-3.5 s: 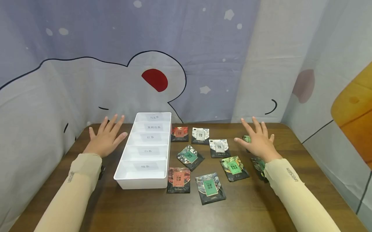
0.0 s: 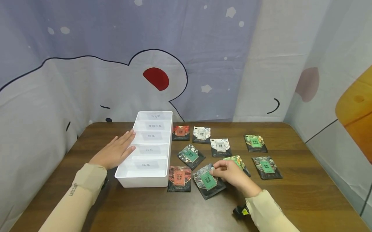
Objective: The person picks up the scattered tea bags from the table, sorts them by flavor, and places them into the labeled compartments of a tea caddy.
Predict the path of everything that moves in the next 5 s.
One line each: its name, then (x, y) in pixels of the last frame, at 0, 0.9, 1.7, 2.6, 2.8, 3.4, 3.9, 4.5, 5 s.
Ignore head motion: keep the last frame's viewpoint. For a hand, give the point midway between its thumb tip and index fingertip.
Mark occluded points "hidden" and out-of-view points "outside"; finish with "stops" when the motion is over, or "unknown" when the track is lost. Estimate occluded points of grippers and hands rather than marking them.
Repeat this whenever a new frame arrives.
dark tea bag with green label: (209, 181) (197, 161) (175, 150) (152, 160) (155, 160) (155, 167) stops
right hand: (208, 170) (203, 155) (184, 145) (160, 153) (162, 155) (163, 157) (172, 155) (195, 148) (209, 144)

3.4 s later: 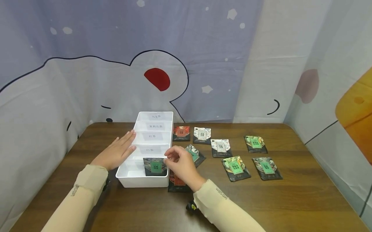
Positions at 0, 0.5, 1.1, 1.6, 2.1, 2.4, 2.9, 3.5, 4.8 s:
floral tea bag with teal label: (194, 155) (194, 155) (194, 155) (194, 155) (194, 155) (194, 155) (191, 156) (191, 155) (191, 144)
right hand: (164, 157) (173, 155) (196, 149) (210, 145) (201, 146) (195, 149) (189, 151) (191, 153) (197, 139)

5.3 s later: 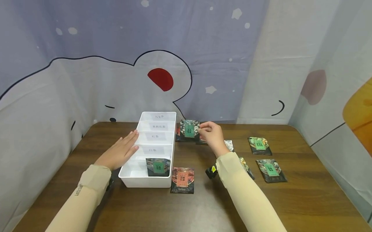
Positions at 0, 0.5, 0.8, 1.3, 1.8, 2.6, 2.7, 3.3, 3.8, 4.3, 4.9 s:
floral tea bag with teal label: (189, 131) (180, 119) (169, 116) (162, 121) (165, 124) stops
red and black tea bag: (183, 180) (183, 180) (183, 180) (183, 180) (183, 180) (183, 180) (183, 180) (183, 180) (183, 179) (182, 178) (183, 166)
right hand: (197, 128) (187, 117) (177, 115) (170, 119) (172, 123) (180, 139) (181, 142) (184, 166) (184, 174) (185, 170) (185, 155)

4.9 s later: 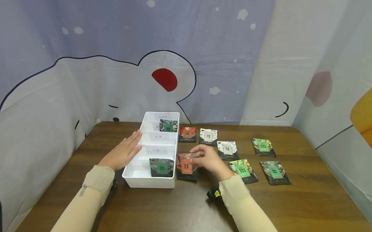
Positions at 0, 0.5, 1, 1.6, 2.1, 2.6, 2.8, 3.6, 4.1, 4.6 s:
red and black tea bag: (187, 167) (187, 158) (189, 143) (175, 130) (165, 129) (166, 134) (167, 135) (167, 138) stops
right hand: (188, 156) (192, 149) (195, 133) (181, 120) (172, 122) (173, 128) (174, 129) (182, 132) (188, 131) (189, 131)

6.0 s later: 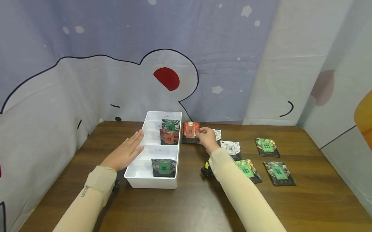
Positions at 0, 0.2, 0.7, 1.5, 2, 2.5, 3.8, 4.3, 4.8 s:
bright red and black tea bag: (190, 132) (190, 132) (194, 130) (190, 122) (176, 122) (170, 129) (168, 139) stops
right hand: (195, 132) (195, 133) (199, 132) (196, 125) (185, 125) (177, 131) (187, 136) (204, 130) (214, 128)

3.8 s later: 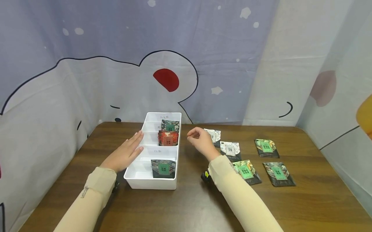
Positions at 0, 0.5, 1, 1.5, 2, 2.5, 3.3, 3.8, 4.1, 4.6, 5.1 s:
white and black tea bag: (214, 137) (214, 137) (214, 137) (211, 137) (210, 137) (209, 136) (202, 136) (200, 131) (194, 128) (180, 130) (165, 137)
right hand: (187, 136) (204, 131) (213, 129) (214, 134) (216, 133) (214, 131) (209, 129) (208, 125) (203, 125) (190, 124) (178, 128)

